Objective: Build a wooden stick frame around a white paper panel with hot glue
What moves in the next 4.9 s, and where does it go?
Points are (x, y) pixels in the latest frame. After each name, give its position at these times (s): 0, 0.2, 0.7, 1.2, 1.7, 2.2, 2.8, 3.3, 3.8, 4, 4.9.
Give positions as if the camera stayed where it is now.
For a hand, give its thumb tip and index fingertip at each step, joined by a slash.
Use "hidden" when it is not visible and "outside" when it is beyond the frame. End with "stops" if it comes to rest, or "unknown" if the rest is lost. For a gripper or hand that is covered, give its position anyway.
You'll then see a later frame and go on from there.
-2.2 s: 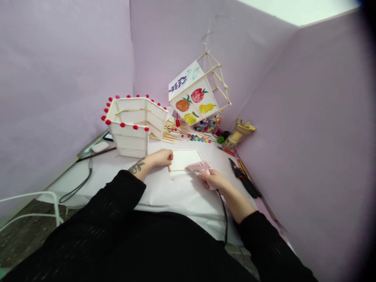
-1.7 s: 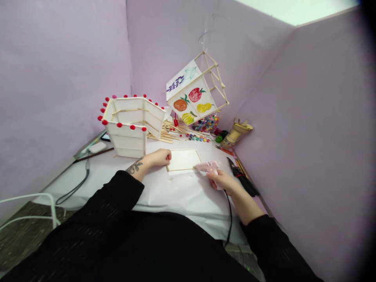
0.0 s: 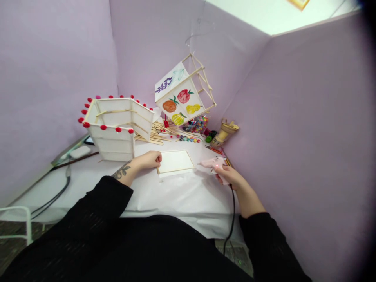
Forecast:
pink hot glue gun: (216, 164) (215, 155) (203, 154) stops
left hand: (158, 165)/(160, 163) (158, 165)/(160, 163) (158, 165)/(160, 163) (158, 165)/(160, 164) (179, 175)/(178, 167) (176, 169)/(176, 169) (174, 167)/(174, 167) (174, 175)/(174, 177) (174, 172)/(175, 176) (174, 172)/(174, 175) (172, 155)/(170, 151)
right hand: (212, 168)/(214, 173) (214, 153)/(211, 160) (206, 154)/(207, 154) (197, 169)/(193, 170) (196, 167)/(196, 168) (189, 175)/(185, 168) (182, 167)/(179, 168) (181, 167)/(181, 168) unknown

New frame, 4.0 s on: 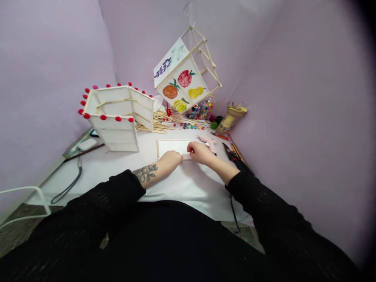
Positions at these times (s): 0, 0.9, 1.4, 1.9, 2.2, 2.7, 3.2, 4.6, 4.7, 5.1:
left hand: (178, 160)/(178, 163) (175, 143)/(173, 139) (169, 153)/(172, 155) (170, 154)/(173, 155) (170, 153)/(173, 154) (169, 154)/(173, 155) (170, 154)/(172, 155) (169, 154)/(173, 155) (169, 155)/(173, 155) (167, 146)/(170, 145)
right hand: (193, 154)/(188, 152) (191, 156)/(185, 152) (190, 155)/(185, 153) (188, 157)/(182, 155) (183, 159)/(178, 157) (177, 160)/(173, 160) (174, 161)/(170, 160) (177, 157)/(176, 156) (191, 144)/(191, 141) (192, 171)/(194, 165)

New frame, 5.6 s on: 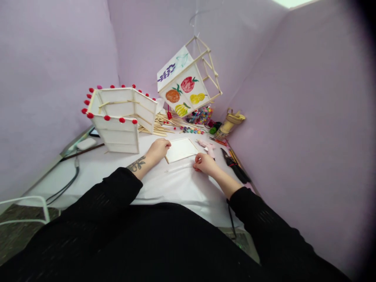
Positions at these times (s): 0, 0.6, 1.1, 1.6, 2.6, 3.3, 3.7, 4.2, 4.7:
left hand: (168, 146)/(171, 147) (172, 149)/(175, 150) (185, 151)/(187, 150) (178, 146)/(176, 149) (176, 144)/(177, 148) (173, 142)/(173, 144) (184, 151)/(186, 152) (185, 153)/(181, 153) (183, 149)/(177, 150)
right hand: (196, 167)/(195, 164) (211, 189)/(208, 189) (190, 154)/(197, 149) (187, 152)/(191, 147) (194, 150)/(194, 145) (207, 145)/(203, 155) (195, 150)/(194, 156) (191, 161)/(190, 164) (187, 165)/(189, 168)

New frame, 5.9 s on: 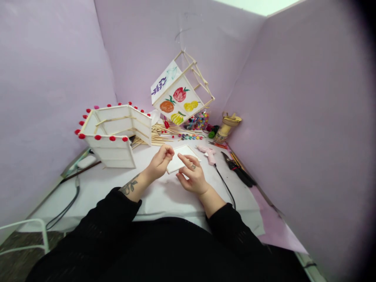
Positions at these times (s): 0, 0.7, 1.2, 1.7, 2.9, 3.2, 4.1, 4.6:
left hand: (172, 154)/(173, 155) (180, 157)/(177, 160) (177, 159)/(177, 160) (174, 160)/(172, 164) (186, 170)/(188, 168) (183, 162)/(182, 164) (183, 163)/(182, 166) (163, 148)/(164, 151)
right hand: (177, 175)/(179, 177) (174, 173)/(172, 170) (172, 176)/(170, 174) (173, 177)/(171, 175) (197, 160)/(196, 166) (196, 161)/(195, 167) (187, 163)/(185, 164) (199, 159)/(199, 165)

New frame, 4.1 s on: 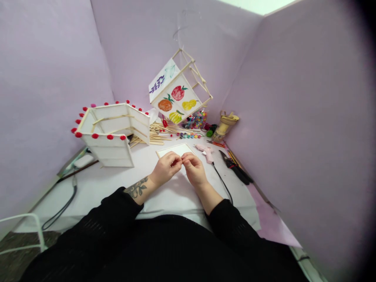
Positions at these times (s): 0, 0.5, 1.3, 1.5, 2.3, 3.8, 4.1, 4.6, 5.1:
left hand: (181, 162)/(180, 164) (162, 147)/(163, 150) (184, 165)/(183, 171) (184, 164)/(184, 170) (184, 164)/(184, 168) (177, 159)/(176, 160) (162, 151)/(163, 154) (166, 150)/(165, 153) (179, 159)/(180, 161)
right hand: (186, 161)/(184, 163) (198, 157)/(197, 164) (186, 159)/(186, 163) (187, 159)/(186, 164) (187, 159)/(185, 163) (185, 157)/(185, 161) (193, 154)/(194, 163) (193, 159)/(195, 162) (188, 165)/(191, 158)

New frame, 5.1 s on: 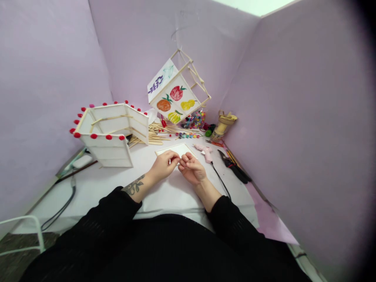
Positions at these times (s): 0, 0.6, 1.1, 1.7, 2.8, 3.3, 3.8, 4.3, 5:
left hand: (178, 159)/(179, 161) (179, 160)/(182, 161) (176, 156)/(176, 158) (182, 163)/(182, 165) (183, 163)/(185, 164) (182, 163)/(184, 163) (182, 163)/(183, 164) (166, 152)/(169, 154) (172, 165)/(173, 168)
right hand: (187, 165)/(190, 158) (183, 159)/(189, 158) (182, 161)/(186, 158) (189, 161)/(192, 157) (185, 162)/(189, 159) (184, 162)/(188, 159) (184, 162)/(188, 159) (204, 152)/(208, 150) (203, 164)/(199, 162)

